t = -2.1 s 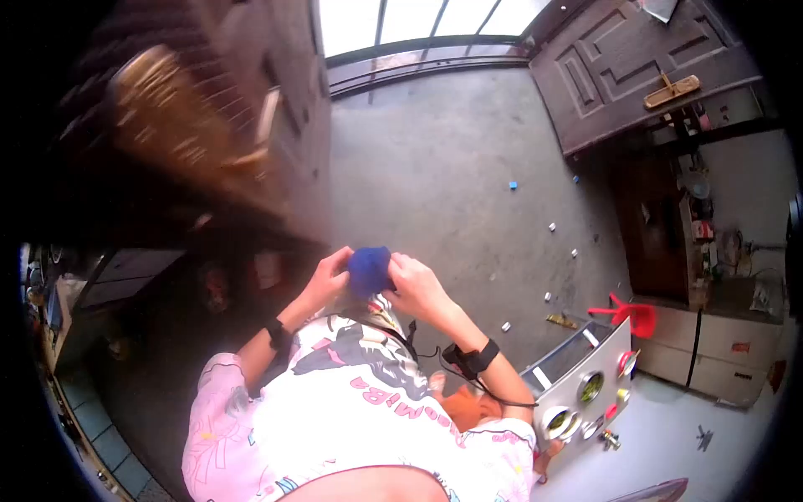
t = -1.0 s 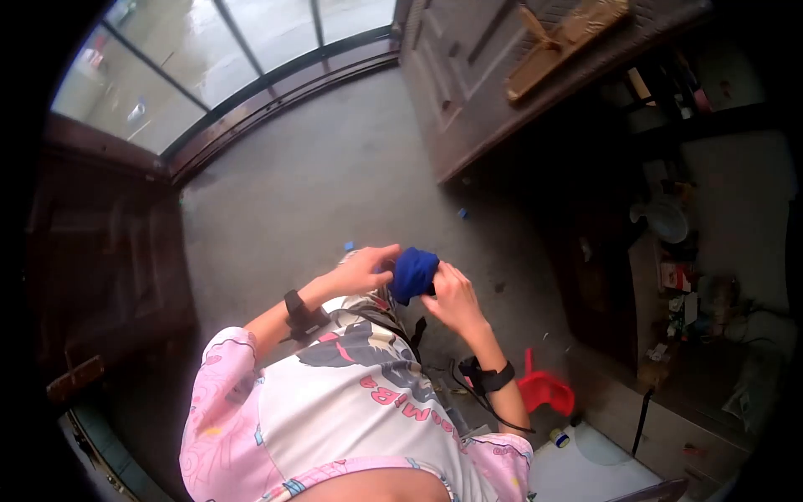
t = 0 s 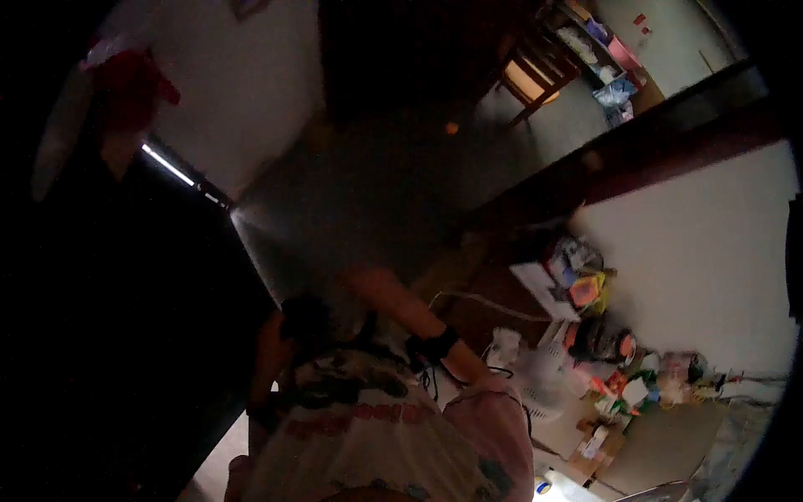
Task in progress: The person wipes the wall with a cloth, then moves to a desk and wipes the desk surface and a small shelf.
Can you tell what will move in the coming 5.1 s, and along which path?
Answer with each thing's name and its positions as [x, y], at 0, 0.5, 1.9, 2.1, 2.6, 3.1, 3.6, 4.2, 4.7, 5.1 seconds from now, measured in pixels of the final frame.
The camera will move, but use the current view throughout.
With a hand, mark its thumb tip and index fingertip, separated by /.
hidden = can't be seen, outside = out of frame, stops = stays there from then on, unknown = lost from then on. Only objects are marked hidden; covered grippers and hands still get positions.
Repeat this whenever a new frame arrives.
blue cloth: [305, 321] [436, 129] [599, 90] [618, 107] [648, 147] [673, 183] [658, 250] [641, 269] [642, 269] [616, 235]
left hand: [291, 336]/[281, 308] [409, 123]/[420, 115] [596, 85]/[604, 91] [616, 103]/[622, 107] [646, 139]/[651, 143] [670, 179]/[673, 186] [678, 234]/[678, 240] [675, 273]/[671, 276] [672, 277]/[670, 280] [671, 270]/[668, 273]
right hand: [350, 281]/[344, 273] [467, 101]/[469, 86] [683, 134]/[689, 137] [712, 186]/[721, 189] [711, 208]/[726, 203] [666, 183]/[668, 199] [658, 248]/[659, 258] [641, 272]/[642, 279] [644, 271]/[643, 275] [617, 244]/[612, 245]

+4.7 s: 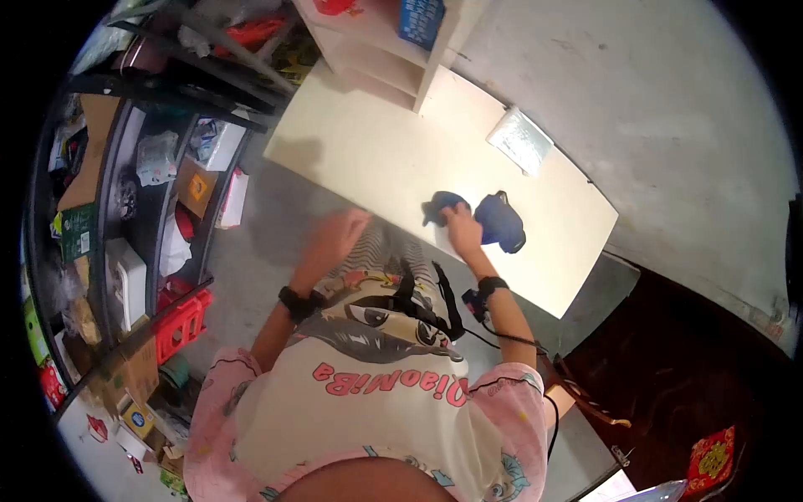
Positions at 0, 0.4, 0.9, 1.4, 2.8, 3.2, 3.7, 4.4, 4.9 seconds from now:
blue cloth: [481, 218] [571, 262] [539, 236] [457, 168] [449, 139] [474, 178] [433, 162] [398, 161] [321, 149]
left hand: [361, 222]/[363, 213] [360, 244]/[360, 235] [354, 241]/[355, 236] [353, 201]/[357, 193] [371, 161]/[335, 125] [367, 160]/[335, 124] [423, 147]/[418, 124] [326, 187]/[321, 177] [293, 208]/[294, 190]
right hand: [452, 218]/[447, 209] [547, 252]/[564, 245] [513, 196]/[522, 193] [406, 127]/[410, 117] [453, 92]/[454, 79] [488, 167]/[489, 159] [446, 156]/[450, 144] [408, 149]/[407, 133] [315, 110]/[315, 98]

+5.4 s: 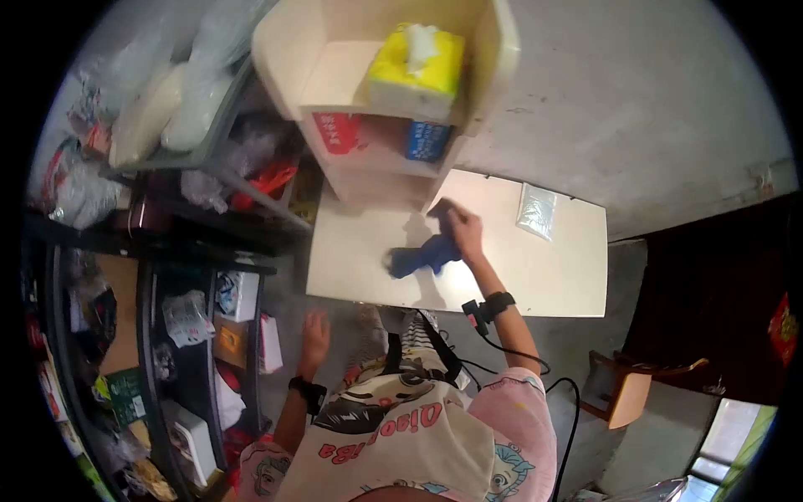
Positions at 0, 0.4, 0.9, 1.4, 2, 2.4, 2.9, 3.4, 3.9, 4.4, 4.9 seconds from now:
blue cloth: [430, 248] [495, 167] [496, 147] [519, 39] [498, 171] [465, 170] [488, 193] [471, 195] [452, 215] [398, 250] [398, 240]
left hand: [326, 322]/[323, 311] [317, 315]/[313, 300] [350, 302]/[347, 289] [358, 291]/[354, 284] [343, 282]/[343, 271] [337, 276]/[343, 265] [342, 275]/[349, 264] [337, 280]/[343, 270] [332, 293]/[335, 283] [314, 316]/[314, 306] [306, 324]/[305, 315]
right hand: [448, 209]/[449, 196] [456, 151]/[466, 131] [478, 76]/[492, 44] [504, 16]/outside [489, 78]/[489, 57] [471, 88]/[473, 73] [475, 104]/[475, 97] [472, 112]/[468, 92] [464, 159]/[471, 150] [381, 199]/[381, 187] [409, 202]/[410, 182]

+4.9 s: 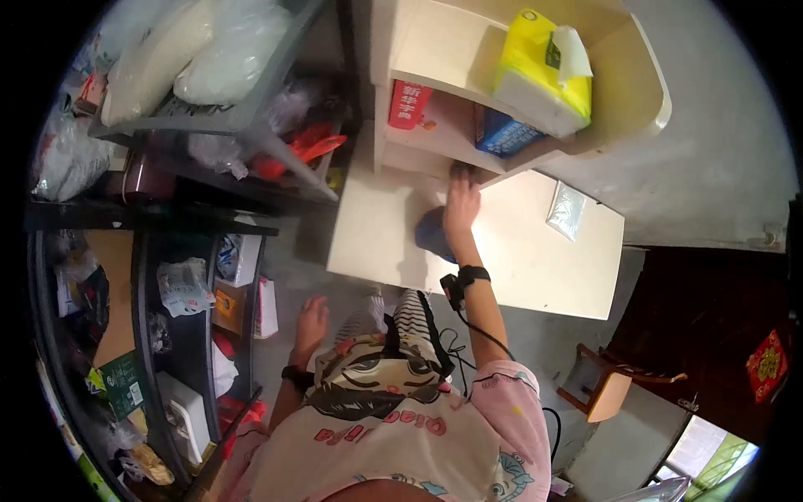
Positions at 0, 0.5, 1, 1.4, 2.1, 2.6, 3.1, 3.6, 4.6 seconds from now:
blue cloth: [437, 226] [423, 225] [440, 220] [437, 217] [435, 224] [439, 222] [443, 224] [434, 223] [398, 245]
left hand: [325, 306]/[324, 295] [316, 301]/[315, 290] [391, 169]/[374, 136] [400, 128]/[375, 116] [398, 139]/[374, 126] [357, 261]/[336, 245] [364, 268]/[343, 245] [365, 268]/[343, 245] [298, 375]/[298, 373]
right hand: [453, 188]/[457, 167] [425, 175]/[431, 163] [451, 173]/[455, 154] [441, 156]/[450, 148] [442, 162]/[445, 151] [448, 170]/[451, 167] [457, 174]/[456, 160] [433, 177]/[430, 154] [373, 268]/[350, 261]

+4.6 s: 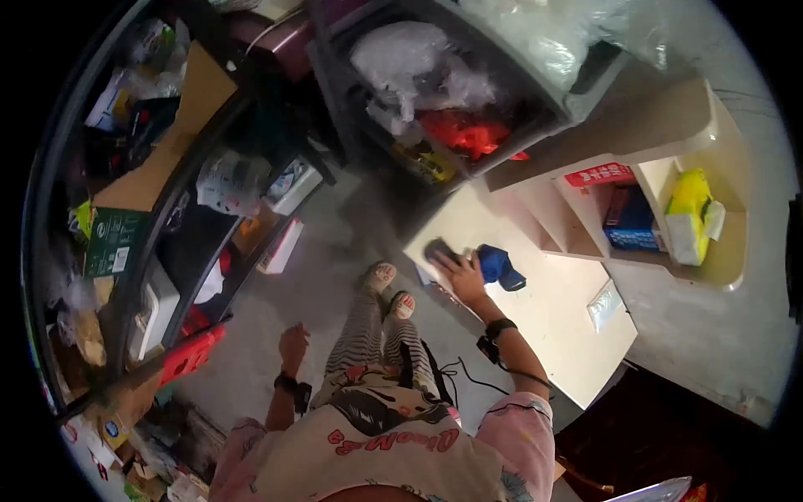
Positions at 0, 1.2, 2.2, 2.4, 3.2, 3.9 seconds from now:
blue cloth: [483, 264] [550, 305] [587, 382] [594, 362] [563, 395] [405, 420]
left hand: [306, 331]/[305, 329] [555, 320]/[574, 291] [580, 385]/[595, 378] [594, 358]/[605, 351] [553, 393]/[565, 393] [400, 422]/[396, 413]
right hand: [448, 272]/[433, 254] [441, 463]/[445, 460] [557, 453]/[560, 447] [573, 452]/[577, 447] [579, 423]/[582, 417] [535, 376]/[537, 367]

